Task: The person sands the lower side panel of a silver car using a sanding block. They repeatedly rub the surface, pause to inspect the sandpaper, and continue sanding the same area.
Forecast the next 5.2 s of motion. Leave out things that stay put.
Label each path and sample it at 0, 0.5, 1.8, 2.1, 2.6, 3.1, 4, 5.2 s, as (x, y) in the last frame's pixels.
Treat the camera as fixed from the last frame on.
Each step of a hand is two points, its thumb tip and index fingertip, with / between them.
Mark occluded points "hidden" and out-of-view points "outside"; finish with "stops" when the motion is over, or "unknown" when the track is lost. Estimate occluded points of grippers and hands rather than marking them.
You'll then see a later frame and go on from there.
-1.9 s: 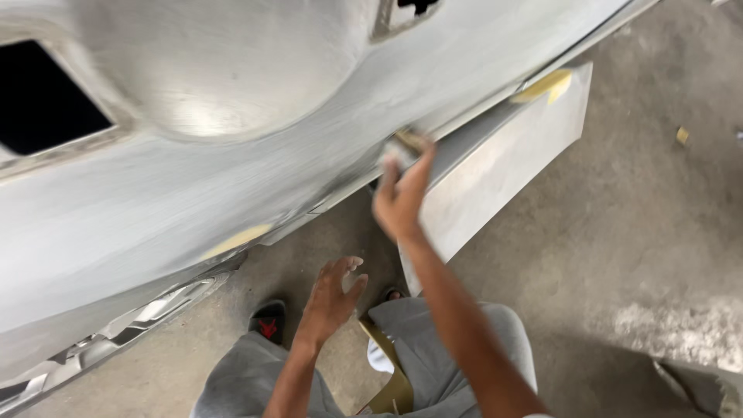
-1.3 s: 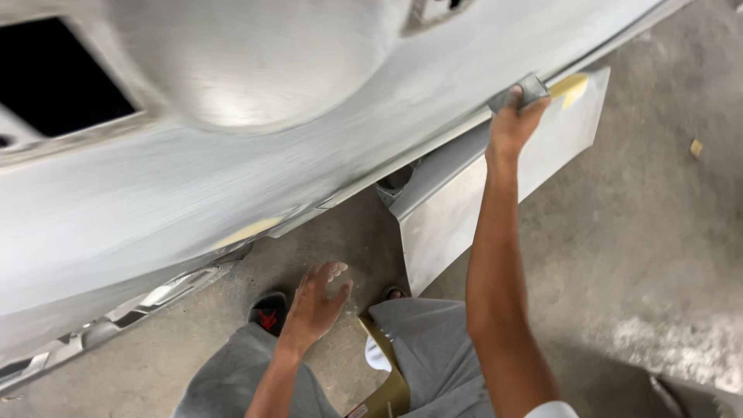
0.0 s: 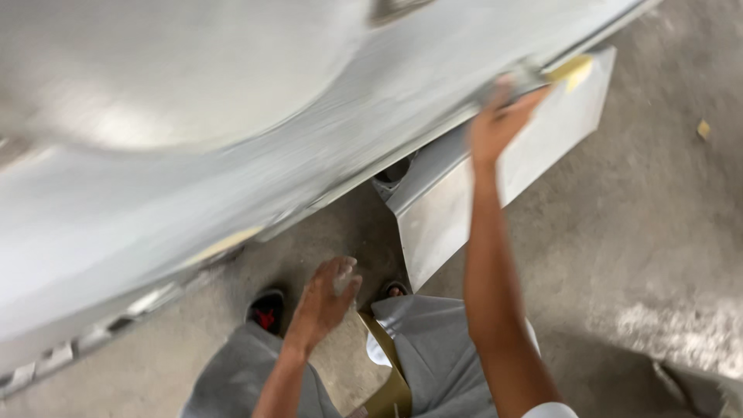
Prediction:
sanding block wrapped in sandpaper: (514, 84) (514, 90) (462, 120) (373, 164) (443, 129) (470, 110) (516, 81) (443, 330)
left hand: (360, 278)/(353, 261) (352, 281)/(346, 262) (274, 252)/(220, 233) (272, 251)/(210, 238) (274, 251)/(232, 230) (273, 247)/(227, 239) (284, 240)/(239, 242) (454, 388)/(463, 348)
right hand: (489, 89)/(533, 82) (489, 87)/(524, 89) (447, 116)/(464, 119) (379, 157)/(417, 137) (423, 127)/(441, 120) (444, 117)/(476, 116) (493, 77)/(538, 70) (454, 310)/(428, 288)

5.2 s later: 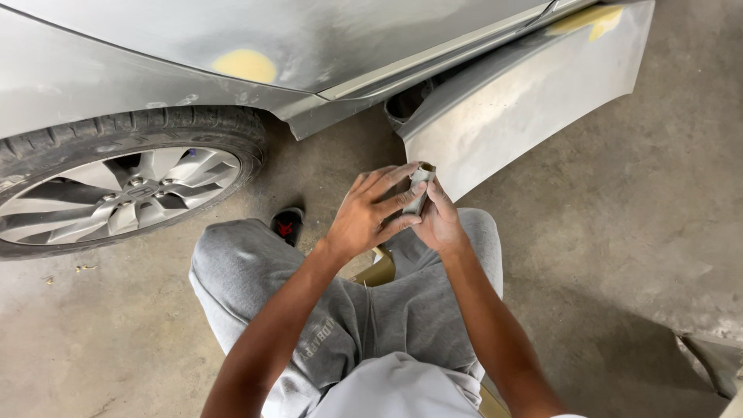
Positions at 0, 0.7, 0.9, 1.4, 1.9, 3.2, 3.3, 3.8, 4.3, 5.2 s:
sanding block wrapped in sandpaper: (418, 188) (414, 193) (421, 190) (469, 101) outside (356, 43) (362, 40) (430, 2) outside outside
left hand: (420, 226)/(426, 185) (408, 216)/(414, 200) (417, 204)/(422, 193) (394, 165)/(396, 153) (362, 155)/(361, 142) (350, 157)/(350, 149) (346, 157)/(347, 149) (360, 147)/(354, 136) (296, 132)/(282, 123) (309, 126)/(276, 118)
right hand: (432, 180)/(412, 166) (418, 185)/(409, 186) (428, 181)/(416, 186) (463, 87)/(474, 86) outside (351, 44)/(365, 28) (361, 35)/(376, 19) (426, 2)/outside outside outside

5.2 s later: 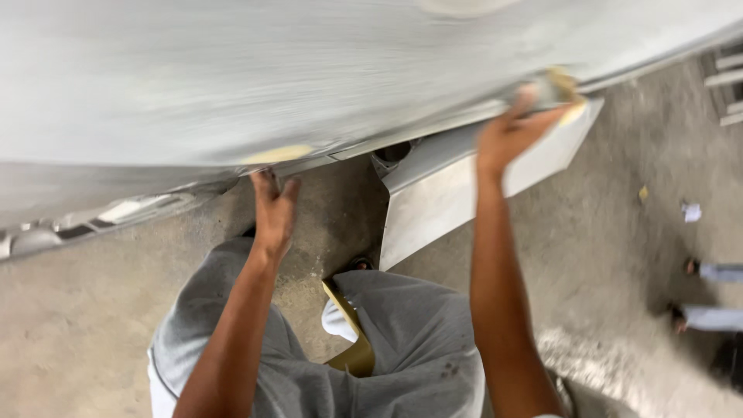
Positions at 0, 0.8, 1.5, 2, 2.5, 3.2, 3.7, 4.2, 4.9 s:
sanding block wrapped in sandpaper: (543, 93) (435, 118) (542, 98) (481, 116) (397, 144) (504, 116) (495, 118) (471, 124) (474, 122)
left hand: (302, 182)/(259, 156) (299, 185)/(260, 154) (298, 184)/(250, 163) (296, 189)/(258, 162) (301, 191)/(249, 163) (306, 187)/(262, 173) (305, 188)/(261, 175) (309, 185)/(253, 171) (308, 189)/(263, 170)
right hand: (517, 98)/(565, 92) (447, 122)/(514, 111) (521, 97)/(554, 100) (459, 117)/(492, 113) (419, 135)/(445, 124) (490, 110)/(512, 109) (480, 115)/(504, 114) (465, 124)/(493, 119) (443, 127)/(459, 120)

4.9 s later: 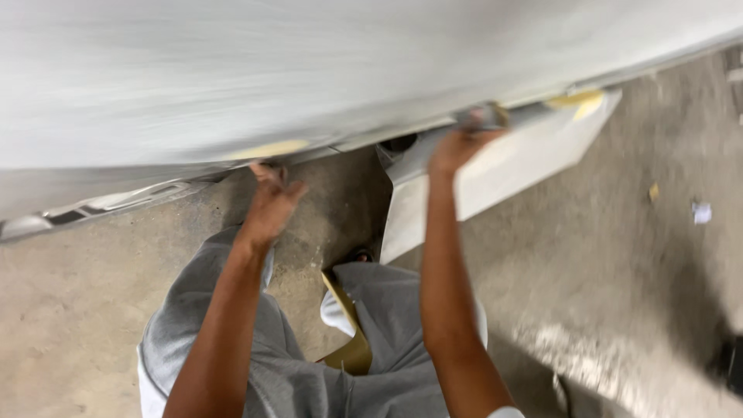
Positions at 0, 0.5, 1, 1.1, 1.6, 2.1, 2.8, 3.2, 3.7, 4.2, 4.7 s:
sanding block wrapped in sandpaper: (482, 118) (473, 107) (483, 106) (394, 144) (483, 125) (539, 103) (441, 101) (333, 116) (408, 95) (337, 181) (357, 246)
left hand: (305, 182)/(260, 161) (319, 176)/(288, 172) (321, 178)/(289, 165) (320, 177)/(280, 160) (319, 181)/(277, 162) (313, 188)/(263, 158) (298, 177)/(243, 133) (229, 171)/(189, 127) (243, 168)/(205, 122) (288, 182)/(259, 146) (357, 259)/(349, 240)
right hand: (448, 123)/(466, 115) (422, 132)/(437, 122) (439, 134)/(461, 111) (405, 138)/(428, 112) (454, 121)/(490, 112) (490, 106)/(537, 102) (442, 96)/(480, 83) (363, 114)/(377, 91) (395, 92)/(415, 70) (324, 197)/(352, 163) (351, 283)/(379, 233)

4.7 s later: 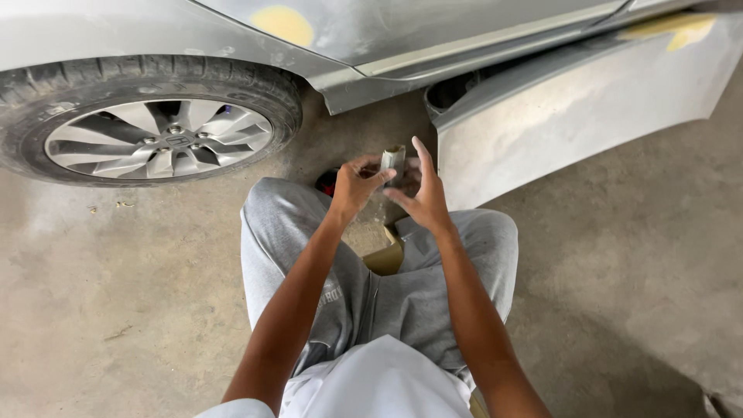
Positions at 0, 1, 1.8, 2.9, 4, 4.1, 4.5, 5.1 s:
sanding block wrapped in sandpaper: (392, 165) (384, 180) (386, 178) (409, 172) (404, 181) stops
left hand: (392, 174)/(388, 163) (379, 177)/(377, 167) (380, 170)/(377, 168) (379, 170)/(379, 155) (368, 163)/(385, 159) (368, 164)/(386, 160) (365, 162)/(383, 159) (373, 169)/(384, 160)
right hand: (386, 194)/(408, 147) (379, 208)/(393, 158) (387, 199)/(394, 149) (410, 192)/(428, 143) (406, 198)/(408, 161) (405, 199)/(405, 164) (401, 196)/(418, 167) (388, 197)/(407, 168)

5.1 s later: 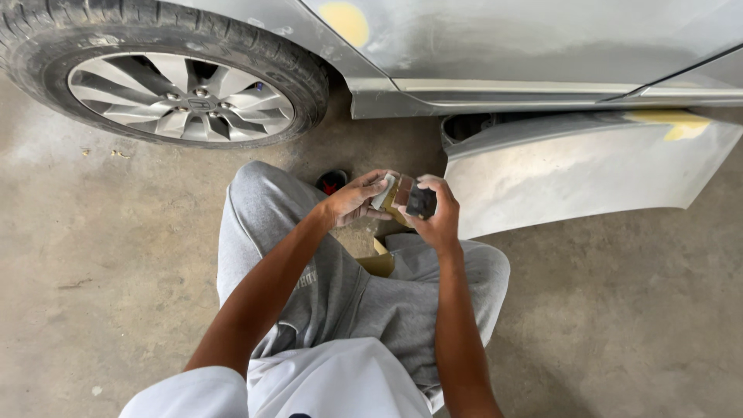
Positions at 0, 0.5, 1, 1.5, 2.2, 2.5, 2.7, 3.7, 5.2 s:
sanding block wrapped in sandpaper: (407, 196) (397, 201) (395, 202) (415, 203) (414, 206) (407, 202) (409, 203) (387, 185) (401, 179)
left hand: (385, 179)/(395, 175) (381, 180)/(400, 174) (384, 183)/(395, 178) (394, 187)/(396, 179) (400, 198)/(394, 180) (399, 189)/(400, 181) (399, 198)/(406, 174) (400, 200)/(390, 161) (395, 186)/(399, 185)
right hand: (394, 210)/(418, 186) (378, 212)/(402, 190) (375, 215)/(402, 191) (441, 219)/(445, 181) (427, 219)/(430, 181) (425, 215)/(428, 176) (425, 227)/(433, 178) (419, 203)/(428, 169) (411, 189)/(420, 166)

